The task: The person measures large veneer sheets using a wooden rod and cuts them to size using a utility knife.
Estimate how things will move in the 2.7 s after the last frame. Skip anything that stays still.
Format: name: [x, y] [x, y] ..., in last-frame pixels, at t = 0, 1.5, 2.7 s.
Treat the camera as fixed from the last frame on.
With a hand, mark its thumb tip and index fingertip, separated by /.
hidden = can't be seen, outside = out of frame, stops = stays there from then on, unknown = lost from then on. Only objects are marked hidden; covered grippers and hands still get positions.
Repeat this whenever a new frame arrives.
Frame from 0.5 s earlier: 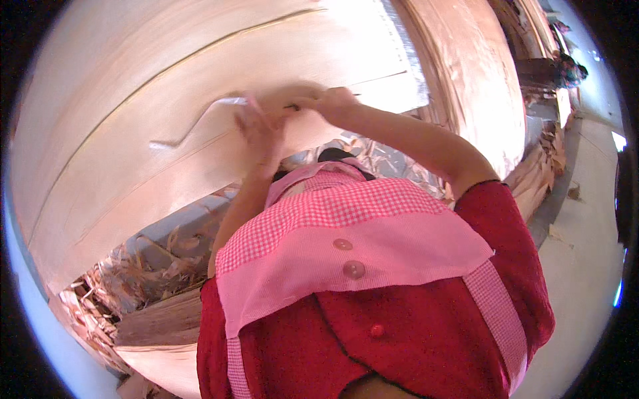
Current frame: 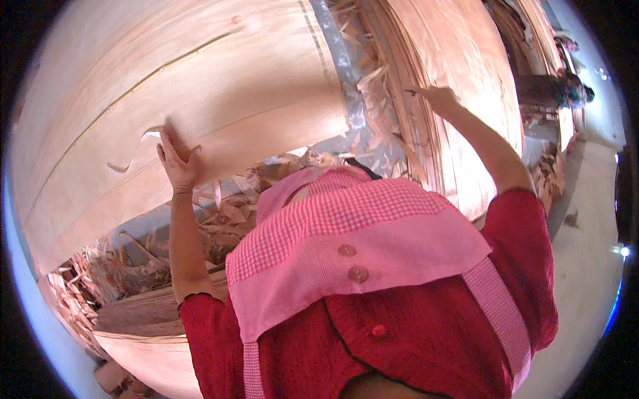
black utility knife: [414, 92] [357, 138] [236, 150]
strip of white tape: [137, 148] [333, 108] [215, 131]
left hand: [196, 148]/[166, 130] [317, 116]/[327, 99] [202, 147]/[204, 128]
right hand: [430, 99]/[410, 86] [343, 140]/[342, 147] [221, 140]/[224, 149]

